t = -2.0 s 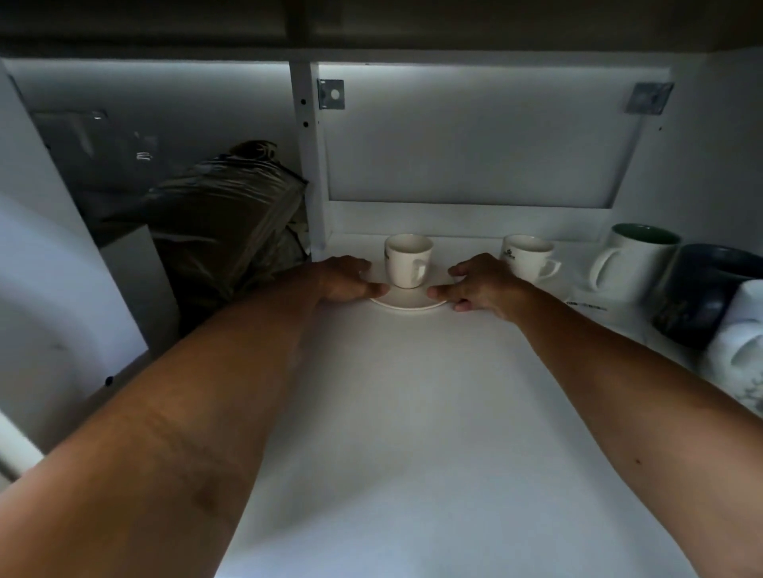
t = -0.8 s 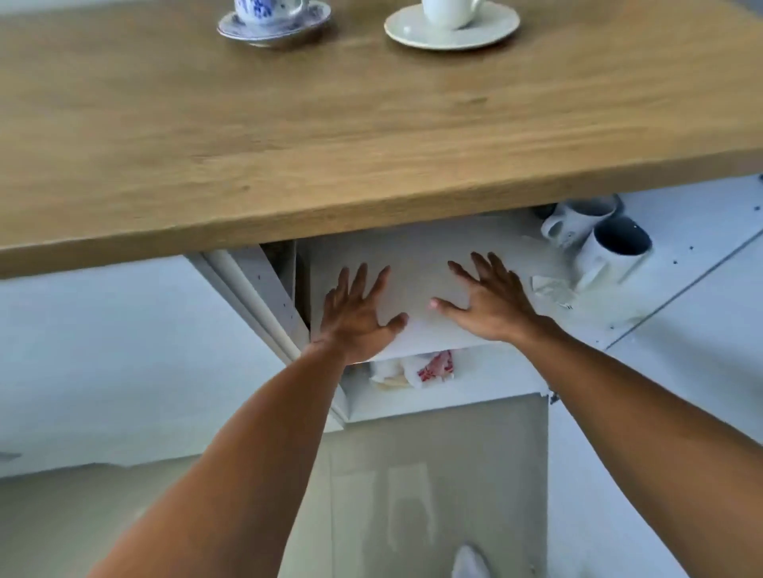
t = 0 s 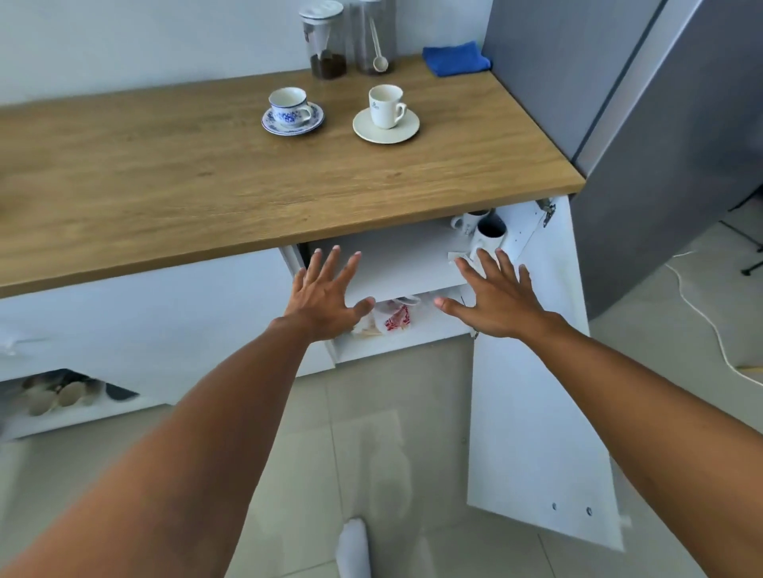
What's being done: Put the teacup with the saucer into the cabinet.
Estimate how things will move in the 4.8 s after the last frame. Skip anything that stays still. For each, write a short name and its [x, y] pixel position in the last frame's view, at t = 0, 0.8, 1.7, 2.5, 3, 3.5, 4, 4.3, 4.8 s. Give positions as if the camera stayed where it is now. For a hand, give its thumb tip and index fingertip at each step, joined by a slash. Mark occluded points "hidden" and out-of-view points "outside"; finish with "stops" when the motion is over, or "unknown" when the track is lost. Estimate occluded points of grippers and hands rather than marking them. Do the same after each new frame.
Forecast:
cream teacup with saucer: [386, 116] [386, 116] [389, 116] [398, 114] [413, 177] [431, 266] [416, 277] [413, 264] [413, 233]
left hand: [372, 297]/[357, 251] [362, 141]/[353, 104] [377, 121]/[359, 116] [376, 131]/[364, 109] [387, 196]/[374, 168] [405, 289]/[389, 252] [397, 291]/[388, 262] [401, 274]/[394, 252] [405, 248]/[395, 232]
right hand: [439, 300]/[459, 256] [419, 143]/[440, 110] [397, 126]/[405, 109] [405, 131]/[411, 105] [419, 202]/[428, 168] [443, 298]/[450, 257] [423, 298]/[439, 261] [419, 282]/[423, 256] [418, 253]/[432, 231]

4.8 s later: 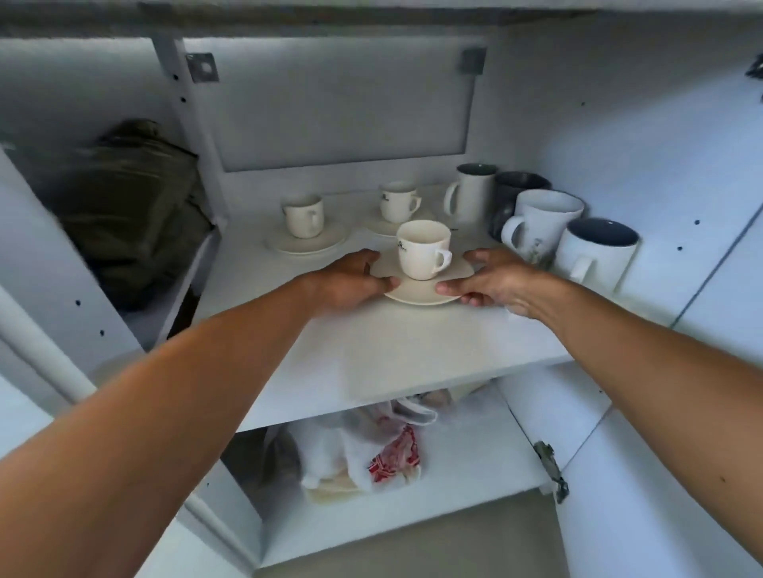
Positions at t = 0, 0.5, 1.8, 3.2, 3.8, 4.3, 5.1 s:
left hand: [407, 280]/[387, 260] [408, 267]/[388, 242] [335, 313]/[323, 240] unknown
right hand: [436, 293]/[462, 258] [434, 276]/[463, 251] [503, 298]/[556, 243] unknown

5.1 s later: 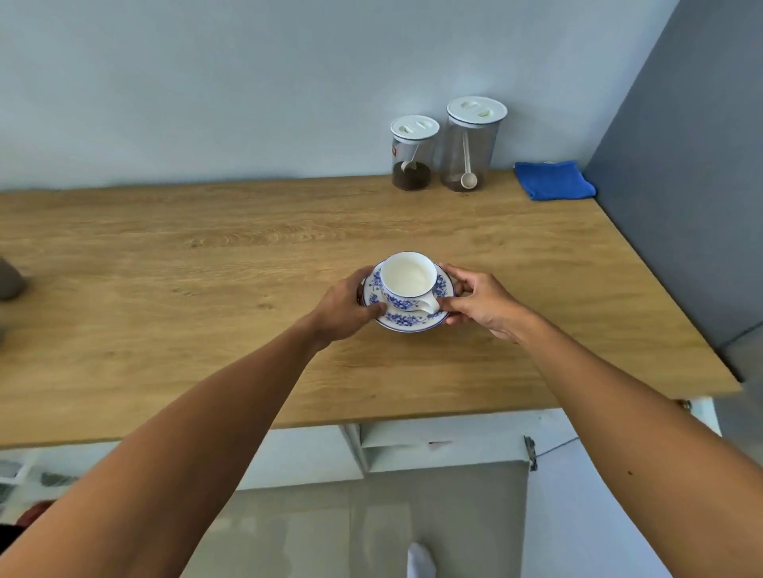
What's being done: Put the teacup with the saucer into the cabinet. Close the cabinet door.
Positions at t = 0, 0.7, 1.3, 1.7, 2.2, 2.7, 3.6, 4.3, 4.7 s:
blue floral teacup with saucer: [409, 290] [489, 490] [454, 497] [435, 422] [430, 391] [422, 365] stops
left hand: [384, 309]/[382, 271] [455, 521]/[448, 444] [435, 514]/[431, 465] [420, 436]/[415, 407] [416, 400]/[408, 372] [409, 371]/[402, 353] [421, 401]/[403, 380] [467, 519]/[428, 452] outside/[481, 508]
right hand: [434, 308]/[437, 266] [522, 529]/[529, 447] [478, 519]/[485, 467] [453, 436]/[457, 405] [443, 402]/[447, 381] [436, 371]/[440, 362] [453, 401]/[459, 384] [507, 549]/[532, 483] outside

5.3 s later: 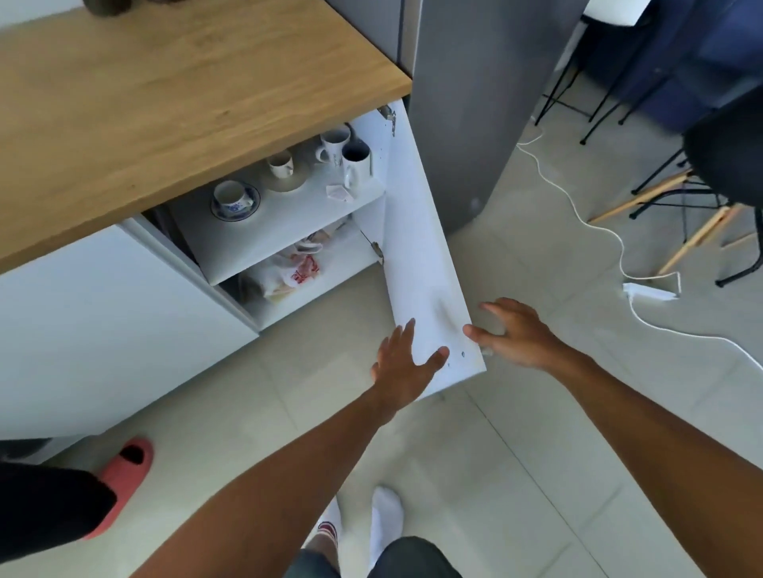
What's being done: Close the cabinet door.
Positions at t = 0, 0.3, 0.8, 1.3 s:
white cabinet door: [426, 262] [429, 266] [383, 262] [279, 224]
left hand: [446, 346]/[412, 319] [487, 387]/[453, 355] [417, 399]/[388, 362] [230, 342]/[205, 309]
right hand: [464, 327]/[482, 304] [479, 345]/[476, 344] [406, 359]/[403, 358] [229, 318]/[232, 319]

